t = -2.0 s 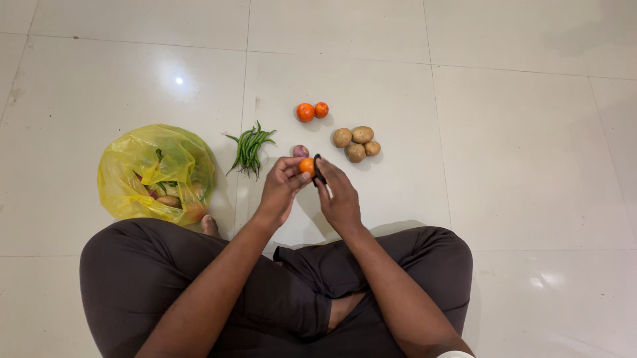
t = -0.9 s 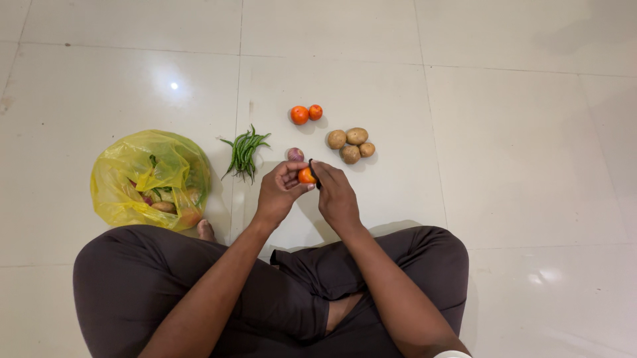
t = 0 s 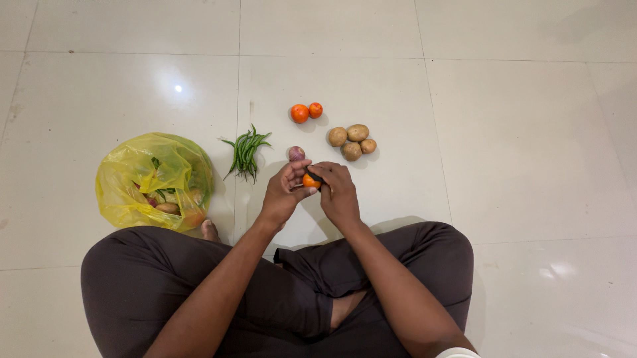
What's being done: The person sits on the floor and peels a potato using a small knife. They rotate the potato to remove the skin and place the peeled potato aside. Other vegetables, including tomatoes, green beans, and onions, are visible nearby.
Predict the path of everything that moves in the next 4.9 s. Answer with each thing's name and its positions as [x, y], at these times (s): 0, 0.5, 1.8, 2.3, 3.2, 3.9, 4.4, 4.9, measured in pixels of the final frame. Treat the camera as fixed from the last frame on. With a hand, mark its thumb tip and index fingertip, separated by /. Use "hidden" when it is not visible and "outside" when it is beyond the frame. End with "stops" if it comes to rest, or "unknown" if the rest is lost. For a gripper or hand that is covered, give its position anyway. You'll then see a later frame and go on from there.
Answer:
small orange-red tomato: [312, 181] [296, 138] [302, 94] stops
folded black cloth: [316, 175] [318, 181] [324, 183] [328, 193] [325, 191] [330, 171] [316, 175] [316, 171]
light brown oval potato: hidden hidden hidden hidden hidden [209, 159] [291, 188] [298, 177]
yellow plastic bag of vegetables: [155, 184] [155, 184] [155, 184] [182, 167] [157, 172] stops
left hand: [314, 191]/[311, 165] [299, 145]/[293, 130] [236, 132]/[237, 135] [191, 153]/[207, 127] [187, 174]/[185, 166] [214, 158]/[205, 149] [307, 182]/[305, 181] [289, 177]/[298, 172]
right hand: [325, 182]/[312, 167] [327, 183]/[314, 171] [331, 184]/[322, 171] [335, 192]/[324, 184] [332, 190]/[321, 181] [338, 168]/[337, 158] [324, 170]/[320, 166] [317, 172]/[314, 158]

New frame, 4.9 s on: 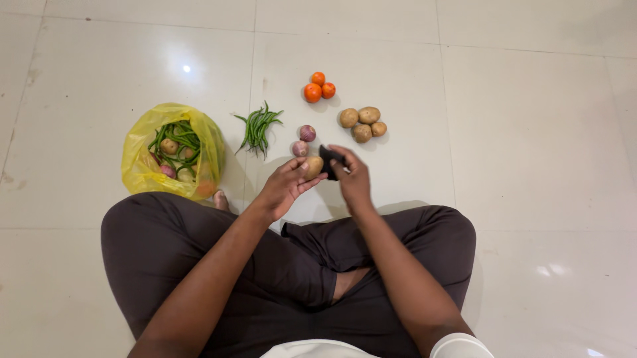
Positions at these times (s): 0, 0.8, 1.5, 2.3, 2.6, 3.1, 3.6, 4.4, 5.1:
folded black cloth: [330, 162] [317, 164] [324, 162] [315, 169] [327, 163] [321, 167] [318, 168] [328, 165] [315, 169]
left hand: [305, 166]/[313, 161] [301, 163]/[305, 154] [311, 174]/[311, 163] [308, 178]/[308, 158] [315, 183]/[315, 161] [307, 177]/[309, 157] [306, 181]/[307, 157] [313, 187]/[315, 158] [302, 172]/[305, 157]
right hand: [332, 163]/[330, 149] [327, 172]/[319, 156] [331, 170]/[321, 150] [321, 179]/[310, 165] [331, 170]/[325, 151] [331, 176]/[320, 157] [322, 181]/[310, 166] [335, 171]/[325, 153] [326, 176]/[314, 162]

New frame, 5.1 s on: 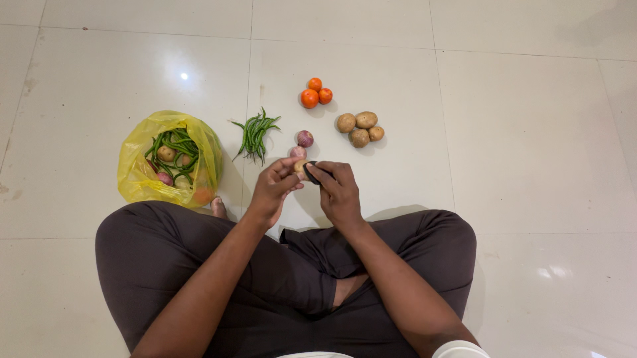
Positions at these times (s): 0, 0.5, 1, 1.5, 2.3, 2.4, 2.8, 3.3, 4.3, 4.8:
folded black cloth: [312, 172] [314, 177] [315, 173] [327, 173] [313, 172] [322, 167] [313, 175] [311, 178] [320, 175] [318, 170]
light brown oval potato: [302, 169] [293, 164] [310, 177] [301, 169] [305, 172] [314, 176] [307, 166] [308, 167] [307, 172] [311, 177]
left hand: [299, 175]/[301, 160] [282, 163]/[291, 154] [303, 175]/[310, 167] [291, 172]/[298, 153] [301, 179]/[305, 160] [306, 184]/[311, 163] [302, 183]/[305, 161] [301, 181]/[304, 162] [306, 183]/[305, 161] [306, 185]/[306, 163]
right hand: [322, 179]/[310, 165] [325, 182]/[312, 169] [323, 179]/[314, 162] [329, 173]/[327, 156] [324, 183]/[313, 166] [328, 175]/[319, 156] [319, 185]/[307, 170] [319, 188]/[307, 173] [328, 183]/[318, 161] [326, 179]/[315, 158]

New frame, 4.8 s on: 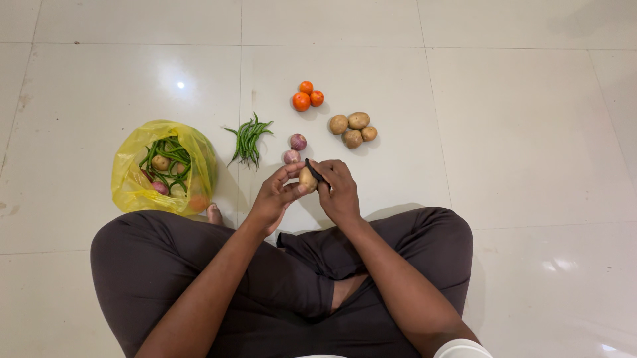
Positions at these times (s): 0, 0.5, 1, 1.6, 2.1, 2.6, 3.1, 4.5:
left hand: [303, 187]/[303, 166] [291, 173]/[299, 172] [299, 183]/[303, 168] [304, 187]/[309, 168] [297, 181]/[300, 163] [298, 184]/[297, 159] [301, 183]/[301, 162] [303, 188]/[302, 168]
right hand: [323, 180]/[310, 160] [315, 185]/[302, 164] [328, 176]/[315, 158] [325, 174]/[311, 160] [315, 186]/[301, 172] [316, 186]/[303, 172] [321, 183]/[310, 164] [318, 186]/[305, 173]

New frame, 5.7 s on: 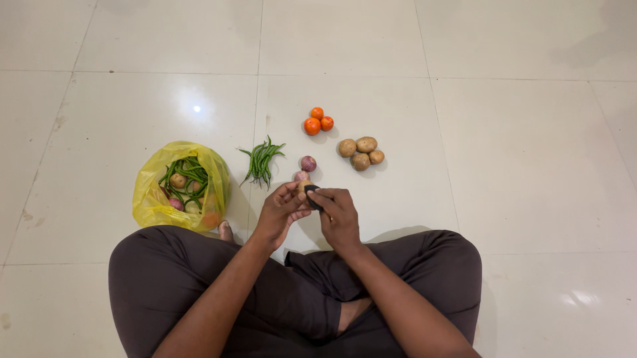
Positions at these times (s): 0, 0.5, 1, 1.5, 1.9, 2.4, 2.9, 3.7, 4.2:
light brown oval potato: [306, 189] [315, 201] [319, 205] [311, 192] [314, 198] [303, 191] [312, 197] [307, 192] [306, 189]
left hand: [302, 195]/[305, 185] [311, 204]/[314, 190] [317, 215]/[318, 195] [310, 205]/[310, 188] [314, 211]/[313, 190] [303, 199]/[302, 183] [309, 205]/[312, 188] [307, 206]/[306, 183] [306, 205]/[305, 180]

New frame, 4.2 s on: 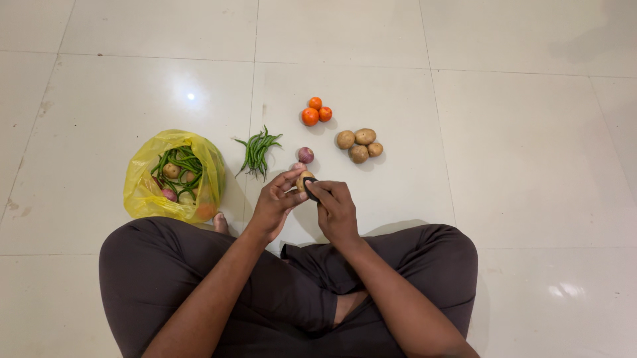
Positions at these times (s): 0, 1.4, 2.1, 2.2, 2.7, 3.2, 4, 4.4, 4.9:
left hand: [305, 197]/[303, 172] [299, 188]/[298, 161] [304, 201]/[305, 175] [305, 204]/[307, 177] [298, 190]/[293, 165] [312, 203]/[306, 180] [298, 184]/[297, 177] [292, 179]/[295, 177] [303, 189]/[302, 173]

